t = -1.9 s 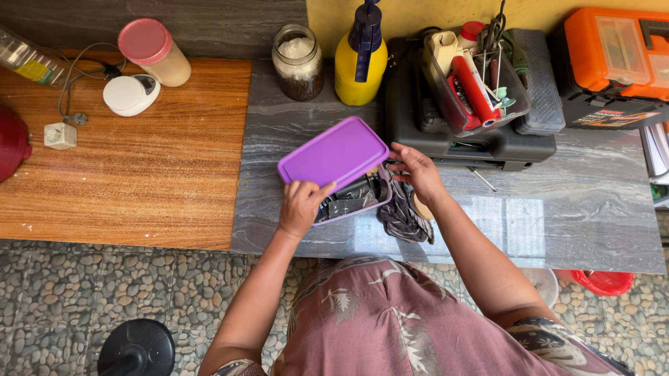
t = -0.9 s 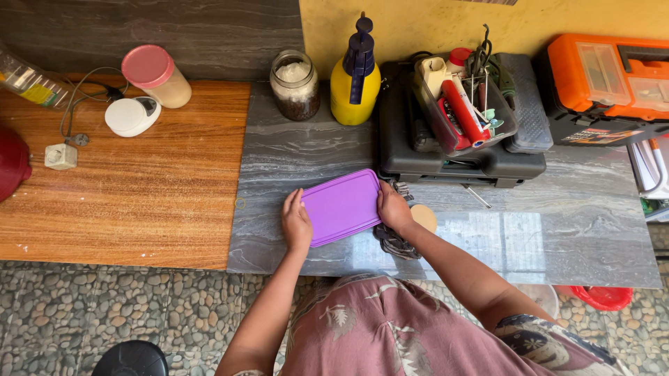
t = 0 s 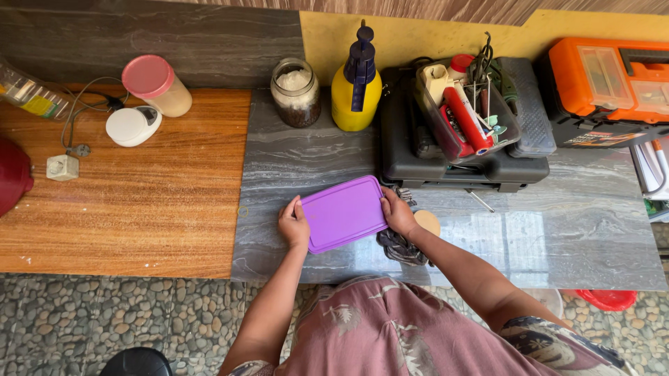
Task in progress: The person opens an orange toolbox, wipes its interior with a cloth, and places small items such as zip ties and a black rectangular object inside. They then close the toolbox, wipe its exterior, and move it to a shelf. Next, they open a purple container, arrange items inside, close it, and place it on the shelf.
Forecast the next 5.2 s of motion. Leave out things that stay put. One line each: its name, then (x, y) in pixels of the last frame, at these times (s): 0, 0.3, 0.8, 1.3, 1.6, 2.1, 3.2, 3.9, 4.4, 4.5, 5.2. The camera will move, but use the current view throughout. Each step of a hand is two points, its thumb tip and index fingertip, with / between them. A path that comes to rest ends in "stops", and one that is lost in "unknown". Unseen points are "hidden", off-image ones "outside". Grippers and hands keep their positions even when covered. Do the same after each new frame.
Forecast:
purple container lid: (343, 214) (343, 215) (344, 218) (367, 236) (444, 262) (642, 210) outside outside stops
clear tub of assorted tools: (467, 113) (467, 113) (467, 113) (467, 113) (467, 113) (467, 113) (467, 113) (467, 113) (472, 112) (471, 112) (659, 180)
left hand: (298, 203)/(297, 198) (298, 201)/(296, 205) (303, 217)/(302, 224) (307, 231)/(305, 241) (381, 241)/(376, 250) (560, 180)/(547, 190) (621, 6)/outside (513, 205)/(507, 196) (453, 224)/(446, 213) (453, 222)/(446, 210) (534, 143)/(523, 131)
right hand: (382, 199)/(381, 187) (381, 199)/(379, 190) (381, 204)/(381, 192) (413, 220)/(410, 211) (489, 253)/(479, 247) outside outside (629, 122)/(647, 100) (520, 125)/(502, 119) (521, 124)/(505, 115) outside

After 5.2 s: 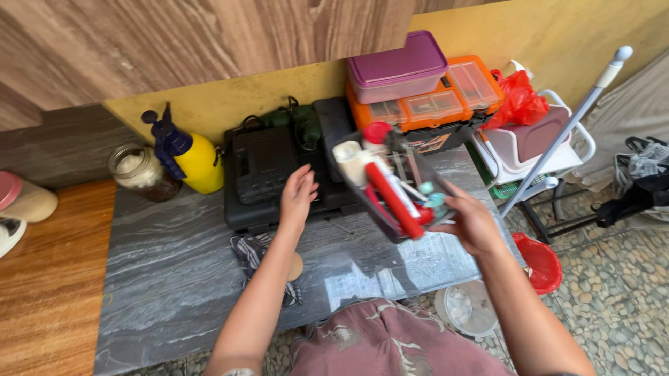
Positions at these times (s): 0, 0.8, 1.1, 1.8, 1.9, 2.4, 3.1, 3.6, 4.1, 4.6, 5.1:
purple container lid: (397, 62) (408, 60) (405, 66) (395, 76) (393, 75) (391, 73) (390, 84) (408, 85) (413, 85) (411, 79) (410, 77)
translucent purple container: (398, 86) (404, 87) (398, 94) (386, 106) (384, 105) (384, 104) (381, 113) (394, 114) (414, 120) (409, 114) (413, 111)
clear tub of assorted tools: (393, 186) (493, 98) (493, 94) (470, 71) (469, 69) (462, 62) (480, 65) (474, 81) (467, 84) (455, 81) (458, 83)
left hand: (310, 176)/(309, 167) (367, 77)/(362, 85) (353, 82)/(350, 85) (342, 96)/(338, 100) (340, 95)/(337, 99) (342, 95)/(340, 101) (335, 90)/(332, 94) (345, 75)/(336, 78) (380, 65)/(373, 65) (395, 80)/(380, 71) (408, 100)/(371, 74)
right hand: (448, 199)/(439, 179) (504, 119)/(519, 105) (493, 110)/(514, 97) (441, 102)/(465, 82) (452, 100)/(462, 81) (474, 90)/(491, 61) (456, 77)/(463, 83) (512, 85)/(520, 68) (503, 77)/(502, 70) (494, 82)/(492, 75) (495, 113)/(502, 106)

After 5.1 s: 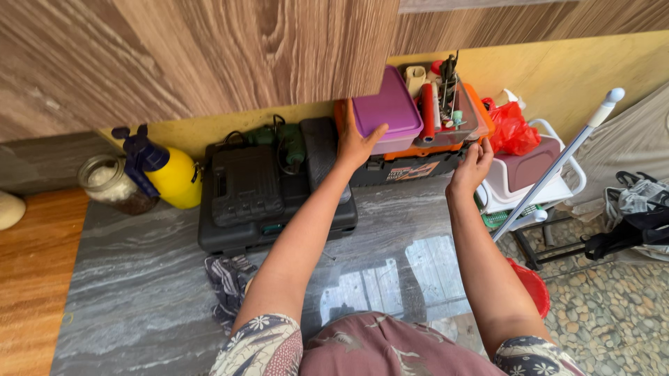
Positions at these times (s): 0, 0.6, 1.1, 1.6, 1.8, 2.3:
purple container lid: (387, 104) (370, 106) stops
translucent purple container: (391, 138) (376, 134) stops
dark striped cloth: (227, 289) (227, 289) (193, 300) (131, 325) (116, 336) (130, 339)
round tan disc: (259, 292) (259, 292) (245, 304) (185, 318) (186, 321) (193, 333)
thin metal rod: hidden hidden (298, 253) (283, 219) (276, 199) (264, 213)
left hand: (384, 128)/(348, 98) (221, 259)/(216, 250) (240, 314)/(239, 293) (188, 322)/(183, 308) (191, 325)/(184, 310) (204, 329)/(200, 312)
right hand: (474, 145)/(482, 137) (344, 252)/(339, 248) (315, 261)/(308, 256) (304, 241)/(298, 238) (288, 217)/(282, 210) (198, 328)/(192, 303)

